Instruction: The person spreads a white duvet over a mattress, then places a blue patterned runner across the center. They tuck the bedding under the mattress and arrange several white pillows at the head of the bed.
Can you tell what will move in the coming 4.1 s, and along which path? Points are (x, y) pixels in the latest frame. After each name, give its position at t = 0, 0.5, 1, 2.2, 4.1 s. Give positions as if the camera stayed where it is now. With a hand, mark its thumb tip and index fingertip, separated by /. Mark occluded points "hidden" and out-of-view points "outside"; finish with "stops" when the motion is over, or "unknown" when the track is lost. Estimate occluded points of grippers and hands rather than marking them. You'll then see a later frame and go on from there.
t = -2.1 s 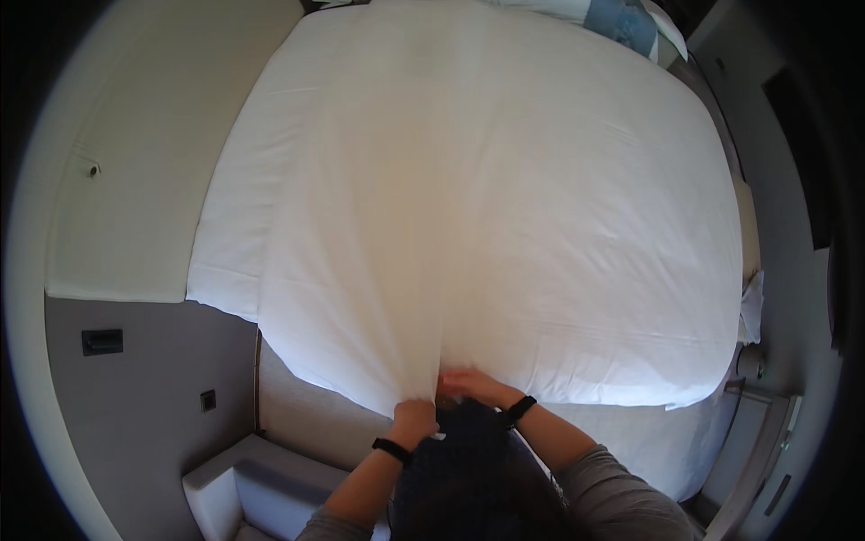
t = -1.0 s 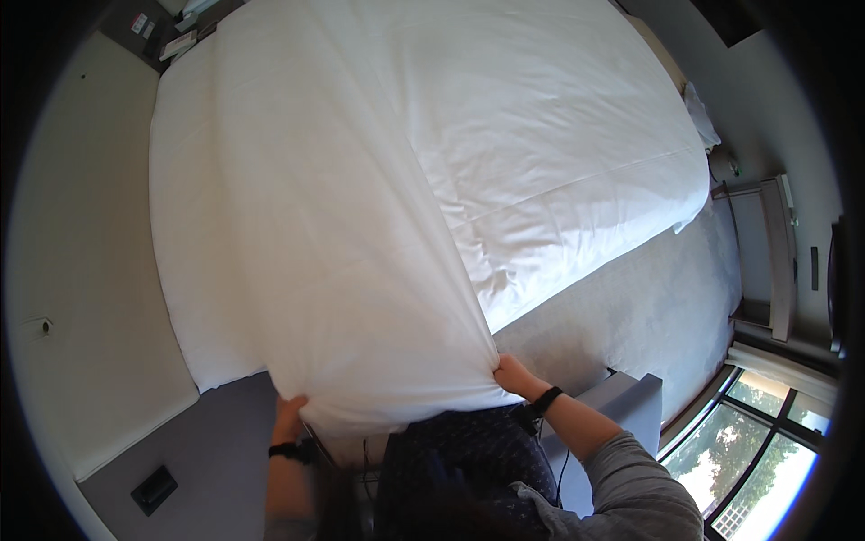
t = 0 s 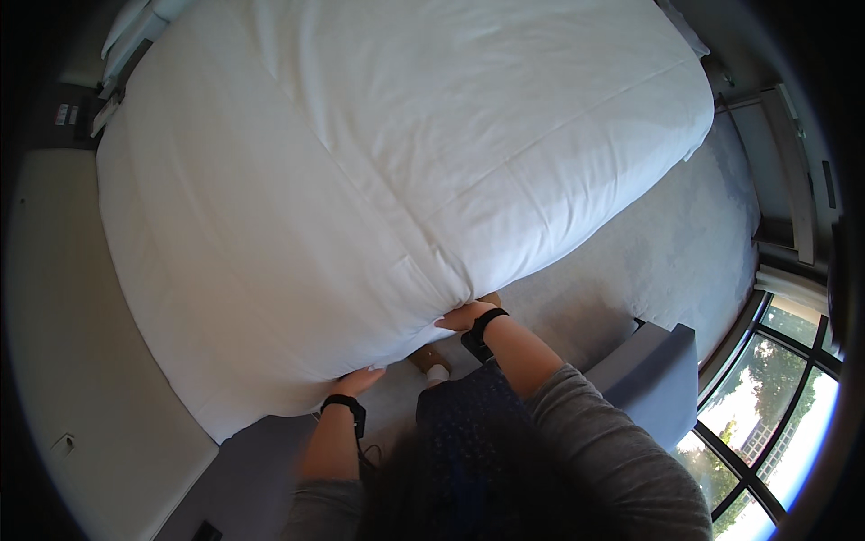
white duvet: (385, 162) (424, 153) (479, 109) (504, 162) (525, 117)
left hand: (393, 372)/(385, 353) (449, 366)/(444, 362) (416, 222)/(384, 204) (531, 247)/(549, 227) (480, 191)/(460, 161)
right hand: (446, 322)/(442, 306) (465, 327)/(460, 313) (610, 228)/(618, 223) (558, 255)/(541, 249) (588, 248)/(563, 246)

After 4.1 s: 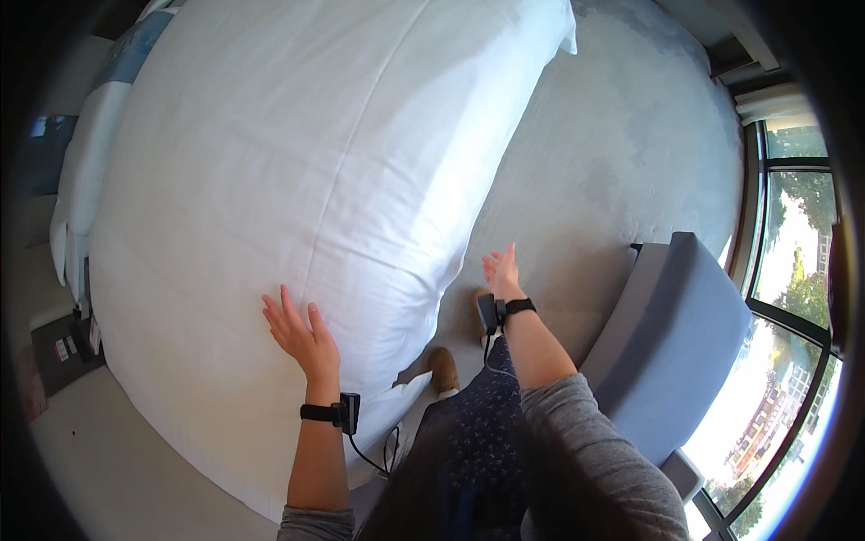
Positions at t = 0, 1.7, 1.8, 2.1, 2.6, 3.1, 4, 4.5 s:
white duvet: (311, 203) (249, 202) (243, 202) (200, 251) (223, 298) (248, 311) (281, 304) (276, 283)
left hand: (309, 311)/(282, 295) (473, 329)/(471, 321) (479, 335)/(479, 328) (329, 405)/(329, 403) (316, 476)/(311, 495) (322, 484)/(328, 487) (358, 492)/(354, 478) (353, 476)/(353, 476)
right hand: (507, 236)/(487, 245) (361, 119)/(346, 90) (347, 155)/(328, 125) (414, 333)/(387, 340) (391, 386)/(385, 390) (473, 315)/(474, 304) (470, 410)/(466, 399) (426, 377)/(430, 373)

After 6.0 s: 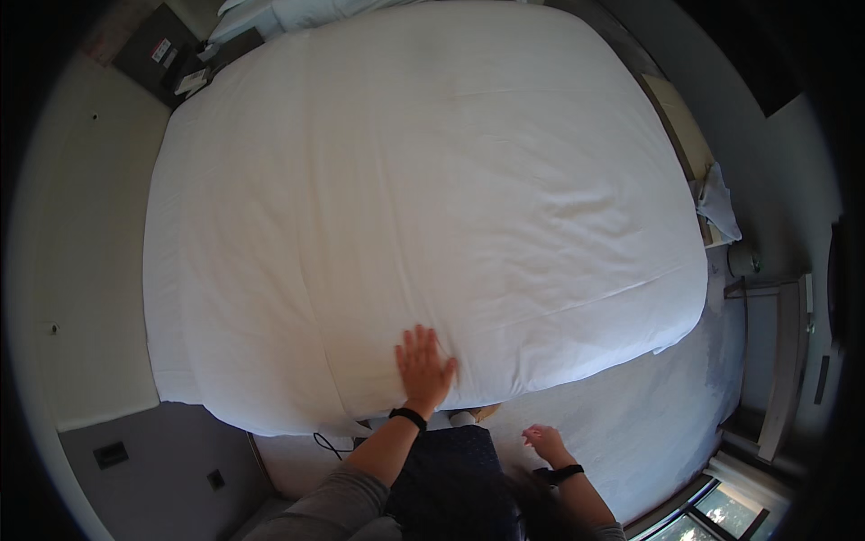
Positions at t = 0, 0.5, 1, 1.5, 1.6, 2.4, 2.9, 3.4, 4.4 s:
white duvet: (432, 210) (492, 203) (537, 193) (627, 205) (631, 206) (616, 196) (611, 176) (603, 162) (616, 156)
blue patterned bed runner: (718, 204) (718, 204) (718, 204) (718, 204) (718, 204) (718, 204) (718, 204) (713, 199) (816, 245)
left hand: (452, 357)/(430, 330) (486, 420)/(488, 409) (437, 303)/(404, 299) (658, 286)/(649, 261) (671, 290)/(667, 264) (680, 306)/(681, 285) (678, 274)/(670, 255) (679, 274)/(670, 261) (800, 242)/(801, 232)
right hand: (526, 431)/(526, 436) (447, 340)/(446, 310) (631, 292)/(641, 270) (683, 286)/(690, 275) (679, 292)/(678, 283) (657, 263)/(643, 266) (671, 278)/(670, 285) (719, 229)/(727, 218) (815, 247)/(815, 235)

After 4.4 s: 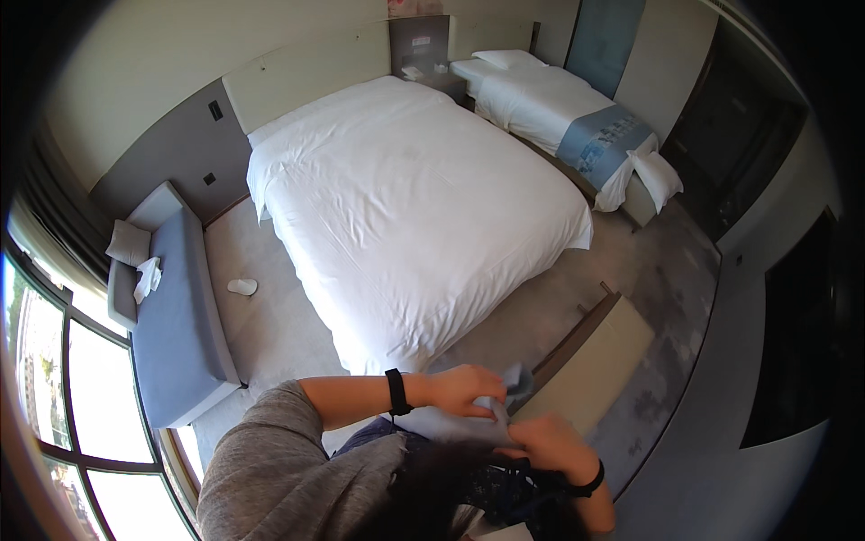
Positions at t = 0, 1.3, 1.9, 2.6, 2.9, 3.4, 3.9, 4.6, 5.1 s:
blue patterned bed runner: (484, 417) (340, 285) (413, 199) (458, 176) (452, 176) (510, 184) (544, 134) (529, 154) (549, 155)
left hand: (486, 414)/(499, 403) (219, 242)/(208, 247) (190, 206)/(194, 204) (411, 271)/(413, 278) (384, 292)/(377, 293) (405, 272)/(408, 272) (440, 212)/(435, 214) (487, 239)/(486, 240) (531, 201)/(527, 204)
right hand: (503, 452)/(526, 442) (633, 265)/(635, 274) (638, 166)/(631, 161) (574, 125)/(566, 125) (595, 93)/(585, 93) (612, 137)/(608, 138) (611, 110)/(606, 109) (589, 114)/(585, 112) (552, 112)/(550, 115)

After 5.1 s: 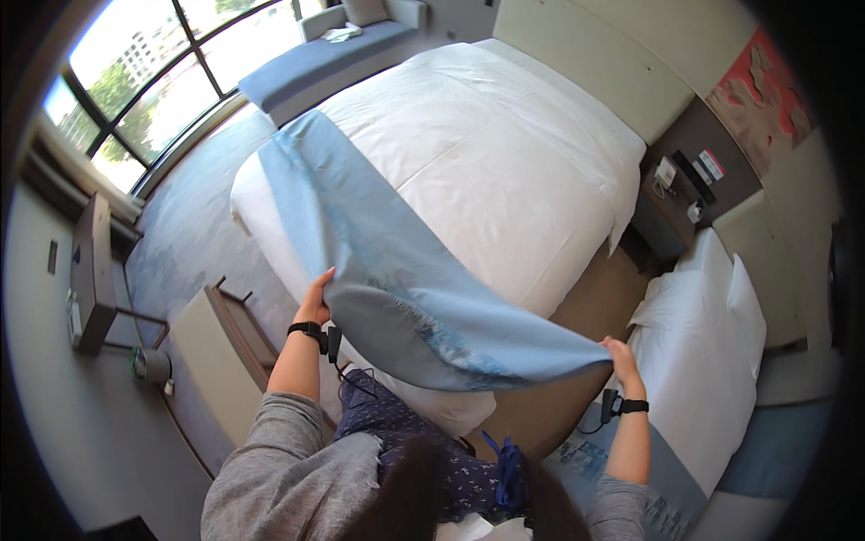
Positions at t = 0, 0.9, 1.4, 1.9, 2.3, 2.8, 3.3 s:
blue patterned bed runner: (399, 284) (455, 318) (432, 280) (469, 268) (462, 304) (466, 314) (441, 298)
left hand: (330, 267)/(345, 273) (482, 393)/(483, 388) (411, 364)/(415, 358) (453, 385)/(453, 378) (473, 397)/(476, 394) (490, 444)/(483, 447) (451, 432)/(451, 431)
right hand: (606, 341)/(603, 342) (611, 367)/(606, 369) (583, 259)/(572, 264) (611, 266)/(604, 268) (581, 309)/(581, 311) (597, 351)/(594, 342) (536, 377)/(533, 375)

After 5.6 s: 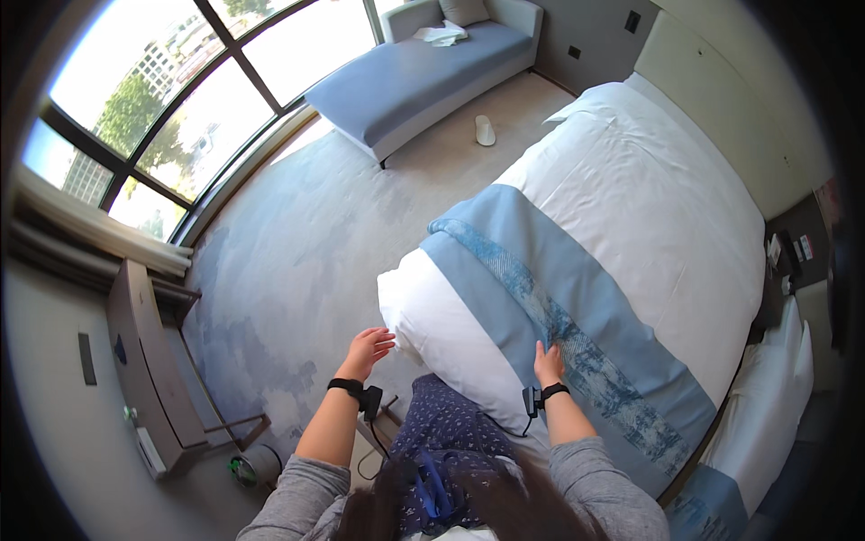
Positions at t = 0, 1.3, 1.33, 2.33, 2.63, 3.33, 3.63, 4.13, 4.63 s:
blue patterned bed runner: (568, 325) (559, 346) (554, 346) (551, 337) (545, 325) (518, 308) (555, 365) stops
left hand: (387, 330)/(393, 329) (437, 193)/(436, 193) (441, 197)/(440, 197) (533, 166)/(532, 176) (500, 156)/(496, 164) (473, 152)/(475, 156) (451, 145)/(462, 145) (534, 143)/(545, 144) (545, 155)/(565, 149)
right hand: (538, 342)/(555, 340) (436, 308)/(436, 305) (433, 312)/(433, 309) (416, 271)/(419, 281) (397, 235)/(402, 245) (375, 230)/(374, 237) (329, 237)/(328, 250) (432, 246)/(433, 257) (564, 276)/(572, 295)

